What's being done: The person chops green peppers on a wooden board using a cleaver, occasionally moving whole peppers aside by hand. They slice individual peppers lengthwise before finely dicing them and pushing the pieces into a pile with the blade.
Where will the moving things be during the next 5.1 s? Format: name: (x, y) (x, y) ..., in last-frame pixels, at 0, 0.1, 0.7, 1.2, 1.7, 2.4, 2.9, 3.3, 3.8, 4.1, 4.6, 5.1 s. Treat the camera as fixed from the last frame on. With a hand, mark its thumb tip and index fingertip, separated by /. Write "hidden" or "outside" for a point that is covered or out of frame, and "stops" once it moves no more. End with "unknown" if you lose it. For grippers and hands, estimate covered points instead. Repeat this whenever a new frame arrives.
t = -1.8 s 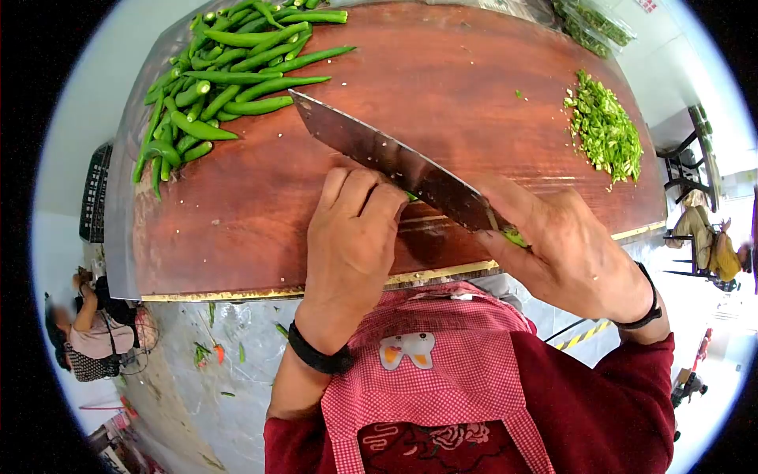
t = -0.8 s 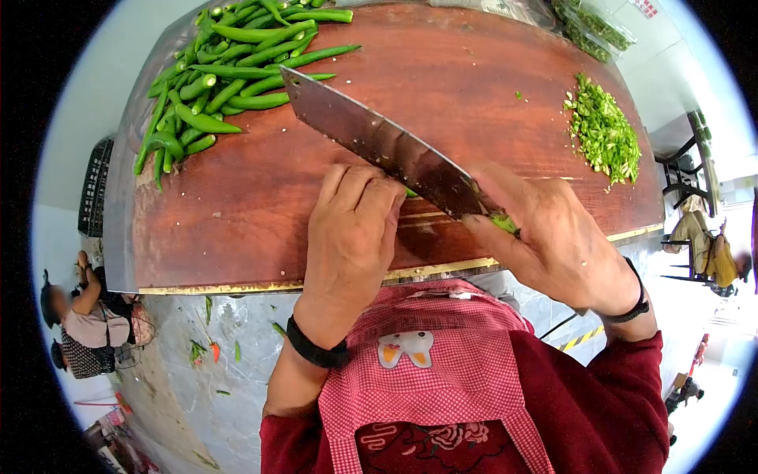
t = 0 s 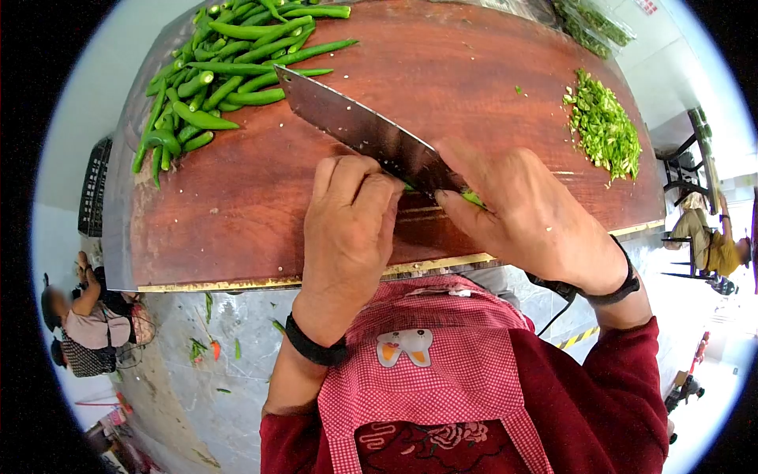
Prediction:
cleaver with green handle: (379, 139) (378, 142) (395, 153) (377, 135) (399, 143) (399, 137) (408, 153) (403, 156) (415, 157) (409, 162) (379, 146) (409, 160)
short green pepper piece: (405, 187) (406, 187) (404, 189) (400, 186) (408, 185) (401, 185) (401, 184) (401, 188) (397, 187) (396, 189) (386, 187) (399, 194)
left hand: (388, 193)/(395, 181) (388, 193)/(395, 182) (388, 192)/(394, 182) (386, 191)/(389, 183) (397, 193)/(399, 183) (386, 191)/(390, 184) (383, 193)/(389, 185) (381, 193)/(389, 187) (379, 194)/(385, 186) (378, 191)/(384, 183) (372, 192)/(380, 183) (381, 199)/(385, 194)
right hand: (454, 193)/(461, 166) (455, 198)/(459, 174) (476, 220)/(480, 197) (445, 184)/(447, 152) (480, 210)/(467, 164) (459, 181)/(460, 166) (478, 216)/(472, 173) (476, 218)/(466, 175) (489, 208)/(486, 181) (476, 235)/(468, 167) (439, 183)/(438, 161) (490, 224)/(477, 183)

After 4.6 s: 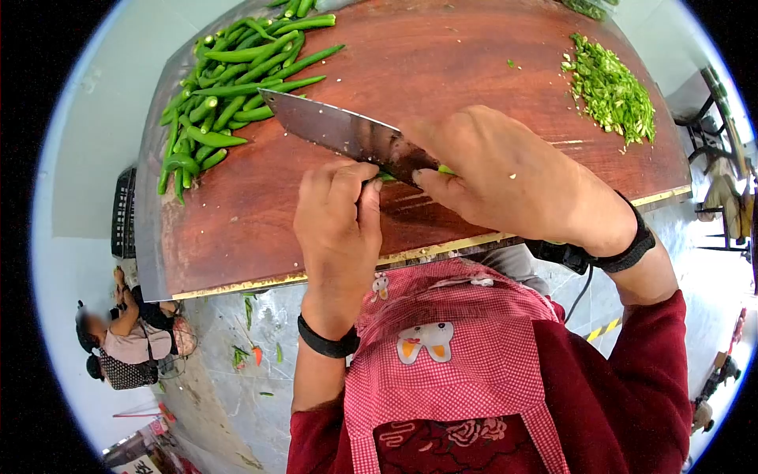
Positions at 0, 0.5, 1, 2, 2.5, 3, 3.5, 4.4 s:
cleaver with green handle: (361, 139) (388, 146) (379, 158) (395, 163) (389, 165) (381, 151) (394, 145) (367, 163)
short green pepper piece: (383, 177) (396, 183) (394, 185) (389, 190) (388, 190) (387, 191) (393, 184) (386, 189)
left hand: (371, 184)/(375, 173) (380, 189)/(382, 184) (381, 190)/(382, 184) (380, 196)/(382, 191) unknown
right hand: (425, 164)/(422, 143) (481, 199)/(459, 158) (460, 207)/(439, 163) (480, 224)/(453, 158) (473, 222)/(457, 180) (455, 192)/(448, 165) (468, 195)/(451, 134) (450, 211)/(431, 173)

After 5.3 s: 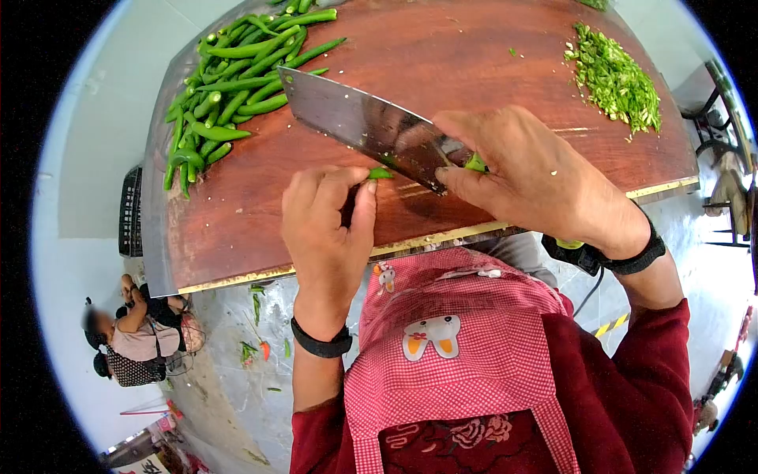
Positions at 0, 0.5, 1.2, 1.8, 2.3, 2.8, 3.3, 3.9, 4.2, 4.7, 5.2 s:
cleaver with green handle: (381, 130) (371, 145) (348, 135) (365, 149) (341, 130) (368, 134) (355, 152) (421, 83) (421, 128) (506, 97) (583, 65)
short green pepper piece: (378, 174) (380, 179) (381, 178) (380, 182) (377, 182) (372, 180) (372, 184) (363, 187) (363, 187) hidden hidden
small bunch of pepper slices: (413, 136) (413, 136) (413, 136) (413, 136) (413, 136) (413, 136) (413, 136) (413, 136) (464, 113) (518, 93) (549, 84)
left hand: (363, 183)/(358, 175) (373, 187)/(375, 179) (371, 188)/(372, 179) (372, 189)/(375, 182) (370, 187)/(369, 183) (365, 196)/(358, 186) (363, 189)/(362, 183) (349, 183)/(347, 175) (321, 186)/(318, 172) (306, 195)/(306, 191) (157, 208)/(154, 195)
right hand: (452, 167)/(445, 141) (451, 197)/(423, 133) (411, 164)/(402, 138) (447, 197)/(416, 140) (402, 156)/(393, 135) (440, 171)/(436, 154) (434, 187)/(424, 161) (469, 134)/(458, 117) (462, 179)/(444, 165) (533, 129)/(528, 106) (603, 100)/(601, 87)

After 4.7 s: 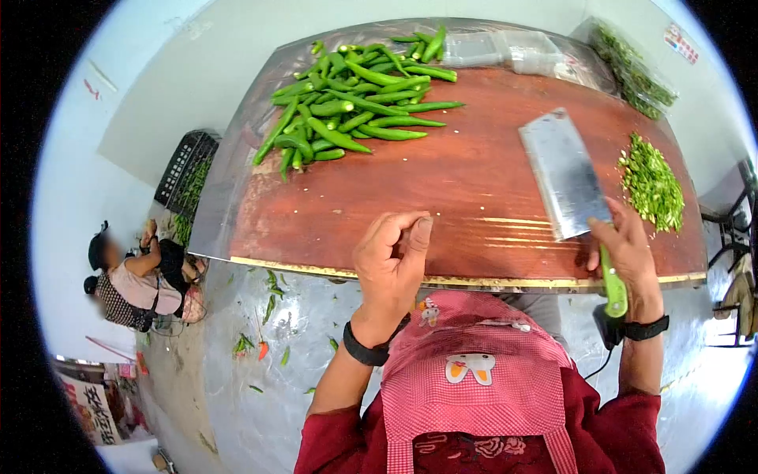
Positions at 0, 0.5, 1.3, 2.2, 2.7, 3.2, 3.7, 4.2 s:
cleaver with green handle: (573, 190) (630, 172) (559, 147) (565, 154) (563, 158) (567, 161) (560, 161) (518, 190)
small bunch of pepper slices: (578, 187) (601, 183) stops
long green pepper: (276, 130) (276, 130) (272, 124) (455, 187) (434, 188) (467, 201) (484, 207) (478, 205)
left hand: (425, 218)/(423, 215) (263, 173)/(261, 161) (258, 151)/(253, 141) (432, 200)/(435, 173) (422, 211)/(450, 194) (468, 224)/(480, 197) (490, 227)/(500, 209) (490, 227)/(496, 215)
right hand: (587, 217)/(585, 199) (638, 202)/(640, 191) (572, 175)/(565, 162) (573, 177)/(562, 165) (574, 180)/(563, 171) (576, 182)/(564, 170) (570, 189)/(562, 177) (577, 248)/(566, 222)

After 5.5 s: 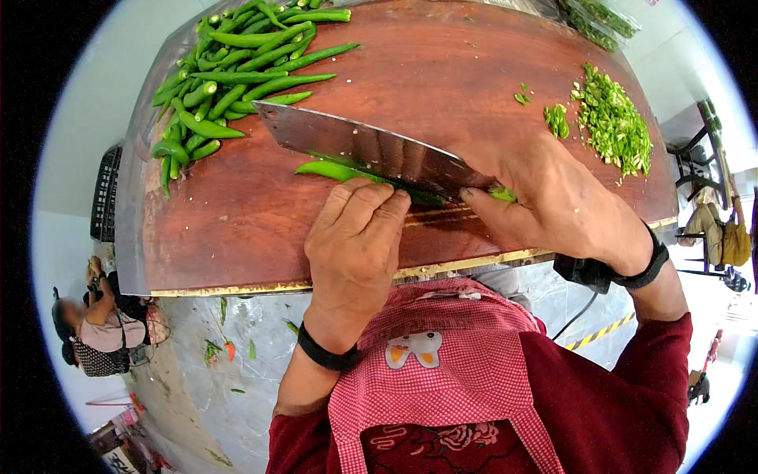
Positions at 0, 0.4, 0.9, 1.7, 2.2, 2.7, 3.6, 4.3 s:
cleaver with green handle: (385, 154) (390, 157) (319, 157) (391, 154) (368, 149) (361, 143) (492, 78) (420, 140)
long green pepper: (373, 180) (374, 180) (349, 177) (389, 186) (388, 184) (403, 191) (424, 178) (397, 168)
green pepper tip: hidden hidden hidden hidden hidden (243, 193) (263, 213) (263, 213)
left hand: (398, 209)/(404, 194) (400, 208)/(402, 197) (394, 212)/(400, 202) (389, 214)/(378, 193) (346, 195)/(330, 188) (218, 219)/(212, 214) (408, 208)/(422, 176) (421, 192)/(406, 194)
right hand: (480, 191)/(460, 149) (497, 208)/(491, 176) (400, 191)/(395, 159) (470, 179)/(462, 157) (453, 177)/(449, 162) (438, 171)/(435, 151) (516, 115)/(498, 99) (494, 197)/(492, 164)

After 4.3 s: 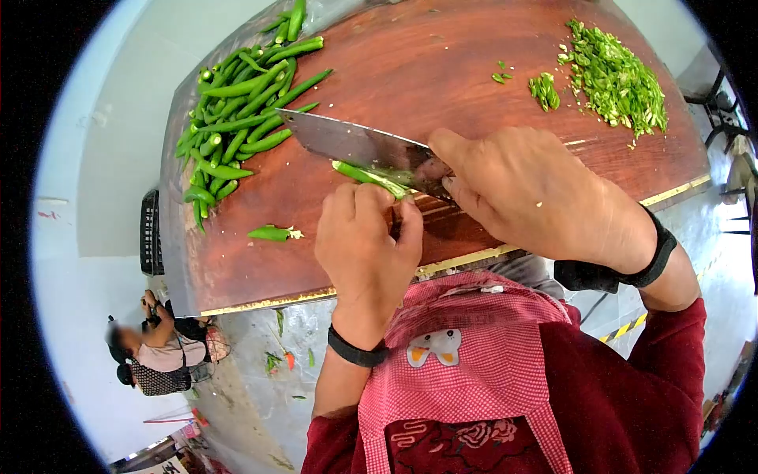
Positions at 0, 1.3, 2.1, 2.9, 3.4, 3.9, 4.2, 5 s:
cleaver with green handle: (379, 153) (375, 146) (359, 145) (436, 85) (482, 77) (476, 88) (475, 82) (463, 85)
long green pepper: (373, 180) (356, 175) (361, 157) (375, 159) (404, 162) (399, 188) (379, 189) (396, 188)
green pepper strip: hidden hidden (353, 169) (260, 188) stops
left hand: (406, 197)/(386, 202) (385, 196)/(358, 215) (378, 197)/(358, 211) (279, 200)/(259, 221) (384, 155)/(404, 128) (386, 205)/(393, 173) (324, 208)/(319, 170) (350, 212)/(354, 177)
right hand: (466, 191)/(457, 158) (448, 165)/(450, 150) (435, 169)/(434, 148) (480, 121)/(463, 102) (494, 111)/(484, 98) (492, 122)/(483, 109) (492, 120)/(485, 107) (489, 129)/(482, 114)

